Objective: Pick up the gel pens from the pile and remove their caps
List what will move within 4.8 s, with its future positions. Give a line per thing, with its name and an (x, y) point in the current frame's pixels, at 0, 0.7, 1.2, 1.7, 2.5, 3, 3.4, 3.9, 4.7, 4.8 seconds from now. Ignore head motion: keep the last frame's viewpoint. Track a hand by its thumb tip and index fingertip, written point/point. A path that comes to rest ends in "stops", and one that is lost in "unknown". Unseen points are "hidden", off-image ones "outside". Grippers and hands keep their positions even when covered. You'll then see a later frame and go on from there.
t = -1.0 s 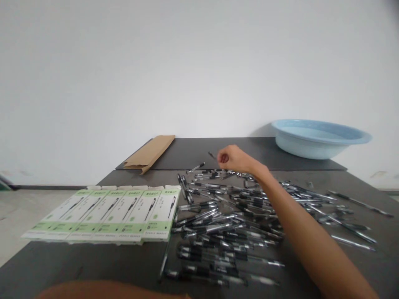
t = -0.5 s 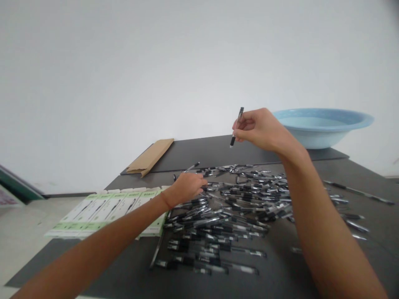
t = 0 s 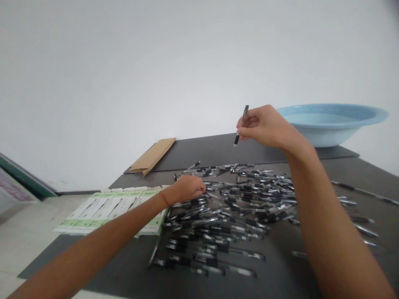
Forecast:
black gel pen: (241, 125) (240, 127) (243, 127) (248, 122) (244, 108) (258, 105) (261, 103) stops
left hand: (201, 191)/(203, 193) (217, 187)/(216, 188) (197, 179)/(198, 180) (190, 174)/(189, 179) (151, 170)/(150, 169) (200, 198)/(199, 199) (219, 184)/(220, 183) (211, 181)/(212, 181) (206, 182)/(200, 188) (207, 183)/(200, 189)
right hand: (239, 134)/(239, 132) (238, 135)/(237, 134) (242, 133)/(241, 132) (243, 130)/(244, 127) (238, 111)/(240, 111) (253, 107)/(257, 108) stops

